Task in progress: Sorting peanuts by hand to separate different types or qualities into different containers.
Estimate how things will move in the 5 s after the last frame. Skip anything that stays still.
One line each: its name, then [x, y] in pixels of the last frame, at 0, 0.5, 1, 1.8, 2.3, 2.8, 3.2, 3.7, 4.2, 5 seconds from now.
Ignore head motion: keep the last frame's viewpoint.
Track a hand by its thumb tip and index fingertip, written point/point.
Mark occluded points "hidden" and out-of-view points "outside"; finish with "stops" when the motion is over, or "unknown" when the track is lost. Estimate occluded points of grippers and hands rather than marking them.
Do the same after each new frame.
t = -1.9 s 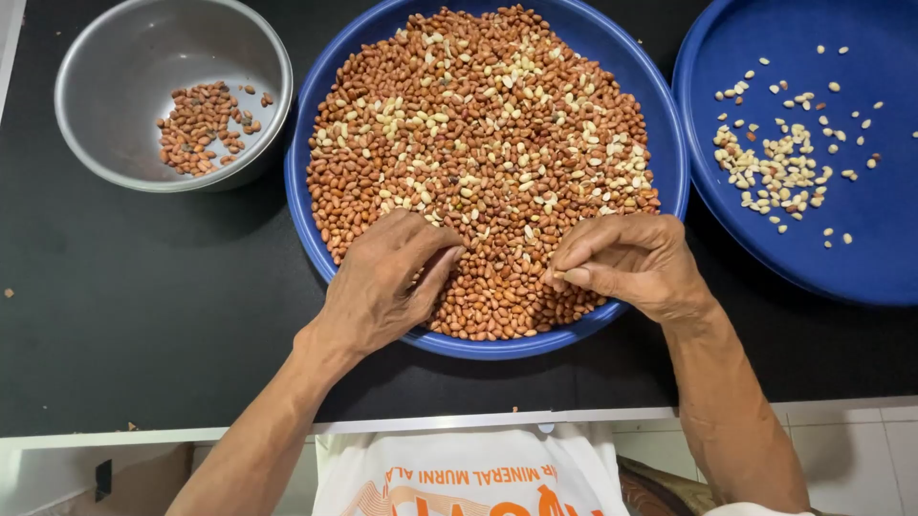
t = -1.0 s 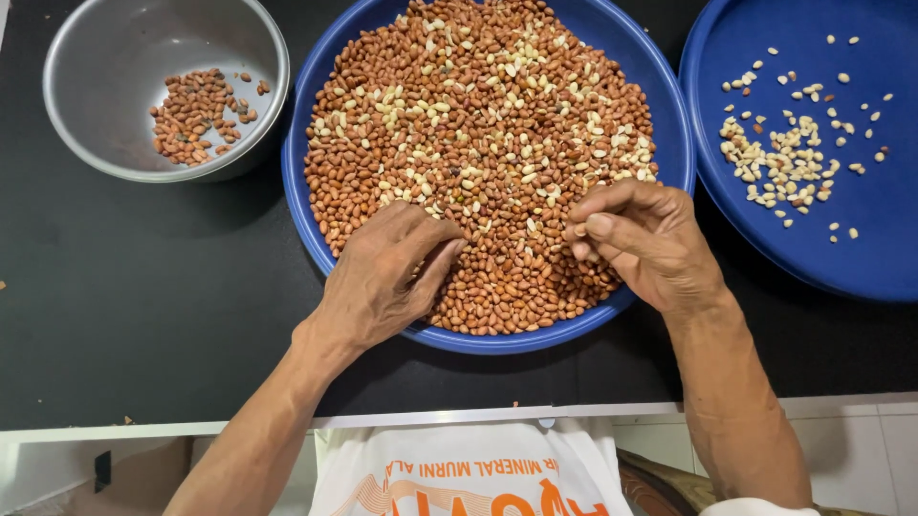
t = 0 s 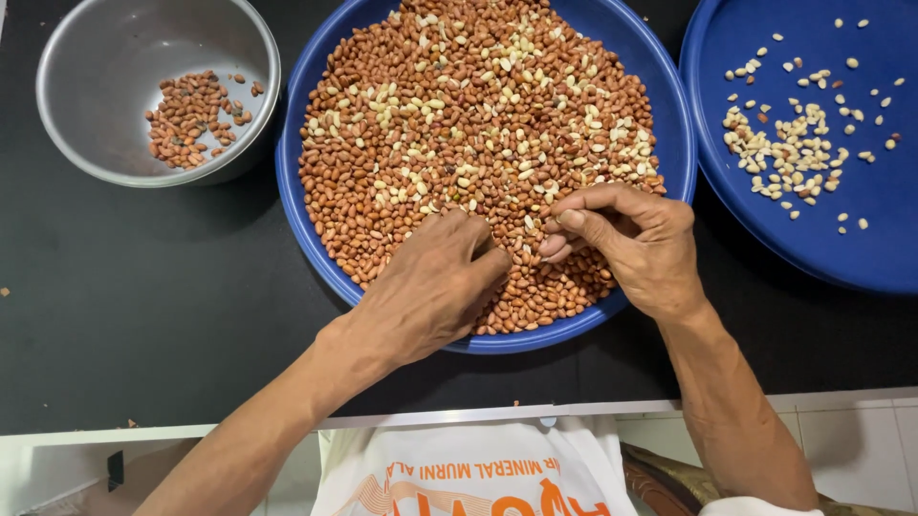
left hand: [496, 275]/[501, 272] [501, 269]/[511, 263] [125, 73]/[116, 63] [496, 230]/[483, 225] [486, 229]/[479, 220] [488, 230]/[483, 221] [488, 231]/[488, 227] [487, 231]/[485, 228] [490, 228]/[478, 232] [508, 227]/[514, 227]
right hand: [562, 214]/[555, 206] [552, 223]/[553, 210] [854, 139]/[860, 134] [540, 225]/[532, 208] [521, 227]/[521, 217] [543, 219]/[544, 204] [542, 221]/[528, 221] [538, 219]/[544, 220] [676, 148]/[668, 148] [603, 163]/[608, 157]

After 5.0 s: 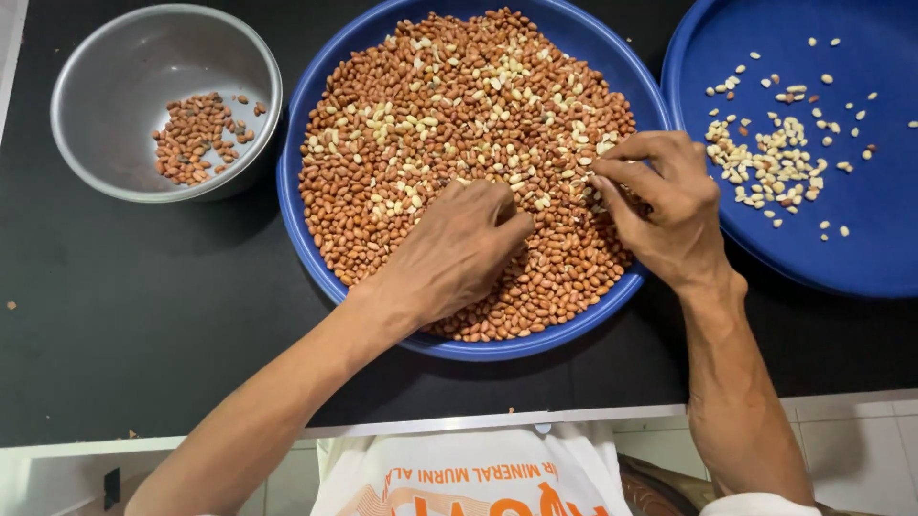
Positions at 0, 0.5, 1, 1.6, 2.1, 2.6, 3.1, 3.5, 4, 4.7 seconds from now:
left hand: [504, 235]/[509, 235] [476, 225]/[470, 228] [502, 247]/[487, 250] [348, 197]/[359, 192] [156, 89]/[162, 91] [405, 199]/[406, 187] [441, 225]/[433, 216] stops
right hand: [593, 173]/[597, 168] [532, 238]/[530, 225] [527, 251]/[524, 240] [517, 259]/[518, 249] [548, 235]/[550, 236] [626, 196]/[635, 163] [516, 246]/[518, 234] [523, 253]/[525, 249] [524, 252]/[527, 228] [559, 220]/[565, 216]

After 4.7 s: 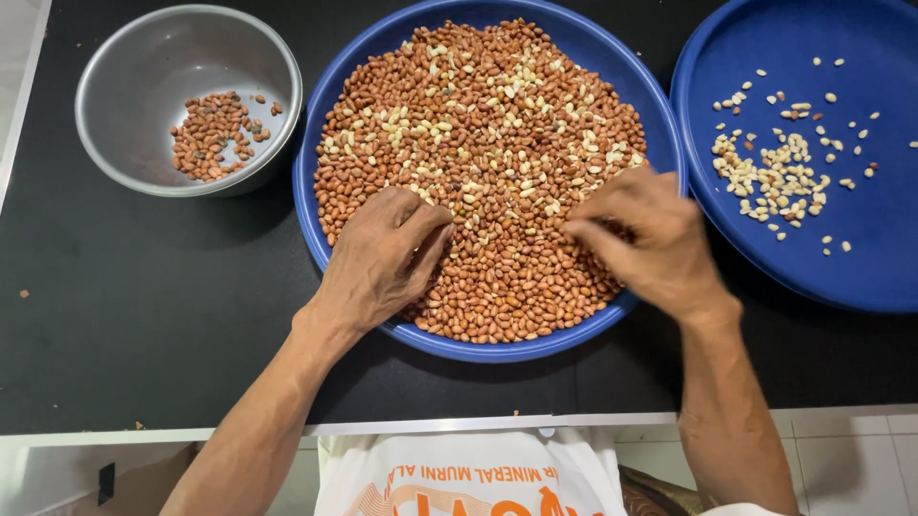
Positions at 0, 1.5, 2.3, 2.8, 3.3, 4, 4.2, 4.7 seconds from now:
left hand: [449, 227]/[444, 220] [367, 187]/[376, 176] [465, 215]/[456, 207] [467, 215]/[455, 210] [465, 215]/[455, 212] [461, 215]/[456, 207] [465, 211]/[458, 213] [478, 224]/[469, 221]
right hand: [566, 227]/[572, 223] [644, 180]/[645, 175] [635, 203]/[628, 185] [632, 200]/[629, 192] [623, 232]/[625, 219] [715, 153]/[708, 150] [772, 147]/[781, 130] [578, 231]/[565, 214]

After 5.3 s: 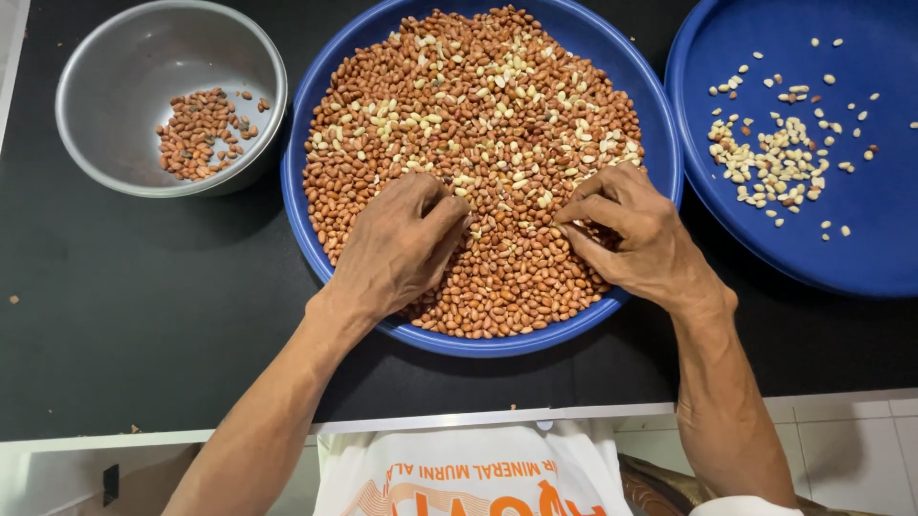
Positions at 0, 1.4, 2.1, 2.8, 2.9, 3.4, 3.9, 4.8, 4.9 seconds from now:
left hand: [467, 216]/[456, 215] [499, 236]/[495, 236] [333, 153]/[341, 135] [499, 231]/[511, 237] [491, 230]/[501, 232] [128, 101]/[130, 96] [404, 188]/[408, 176] [393, 180]/[392, 174] [393, 180]/[392, 175]
right hand: [566, 229]/[558, 221] [636, 165]/[638, 167] [605, 186]/[604, 176] [608, 184]/[605, 180] [608, 181]/[609, 179] [630, 177]/[631, 169] [608, 186]/[611, 185] [618, 193]/[614, 180] [616, 194]/[613, 180]

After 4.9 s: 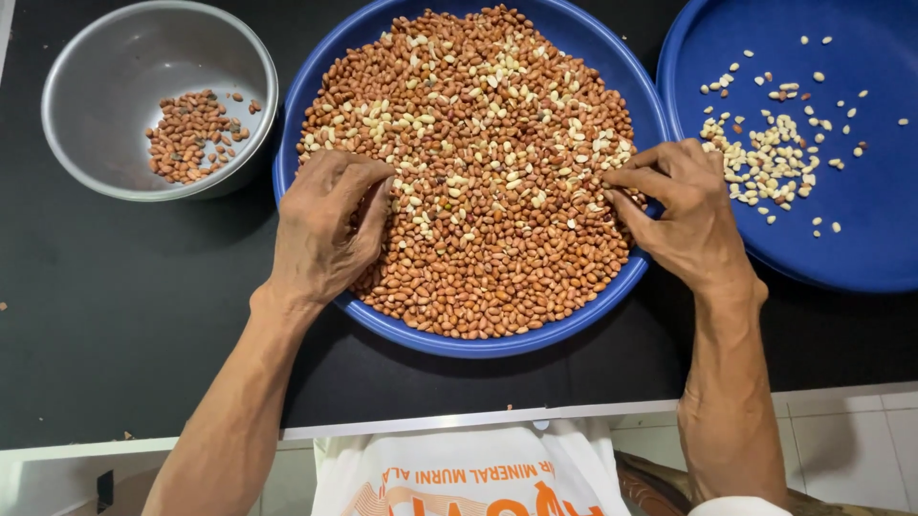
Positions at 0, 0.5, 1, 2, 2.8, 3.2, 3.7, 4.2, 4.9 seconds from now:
left hand: [387, 181]/[386, 175] [388, 178]/[387, 175] [388, 180]/[389, 172] [461, 210]/[460, 194] [544, 213]/[576, 208] [524, 204]/[547, 214] [144, 100]/[154, 100] [530, 240]/[525, 233] [463, 217]/[487, 216]
right hand: [611, 193]/[607, 178] [636, 175]/[632, 175] [656, 166]/[660, 153] [593, 212]/[597, 204] [726, 135]/[724, 136] [768, 140]/[754, 149] [727, 143]/[715, 142] [603, 182]/[607, 179] [604, 184]/[599, 184]

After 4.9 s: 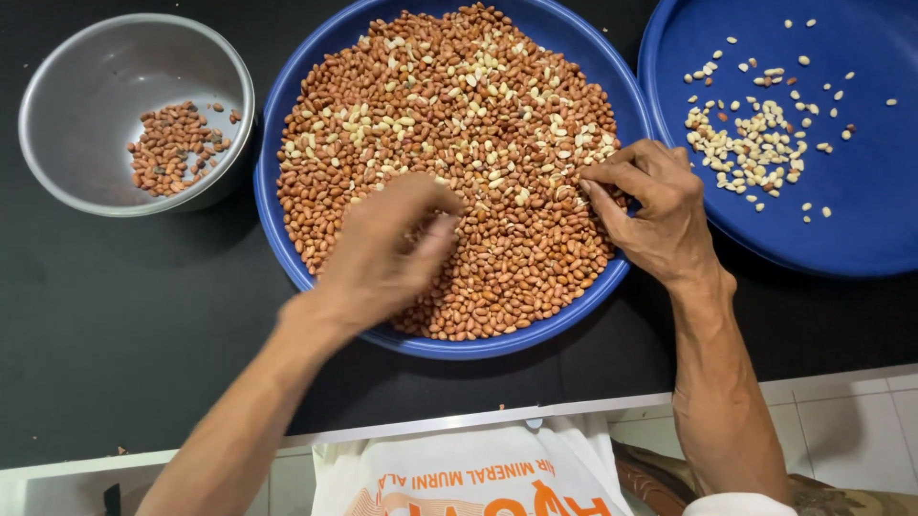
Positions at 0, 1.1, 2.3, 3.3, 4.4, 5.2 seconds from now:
pale peeled peanut: hidden [518, 208] [556, 234] [576, 220] hidden hidden
left hand: [443, 219]/[467, 217] [456, 224]/[449, 216] [451, 227]/[460, 220] [481, 250]/[486, 245] [498, 226]/[503, 233] [247, 145]/[235, 141]
right hand: [588, 179]/[582, 179] [518, 210]/[526, 185] [555, 232]/[559, 222] [574, 224]/[592, 190] [651, 147]/[648, 140] [575, 190]/[580, 184]

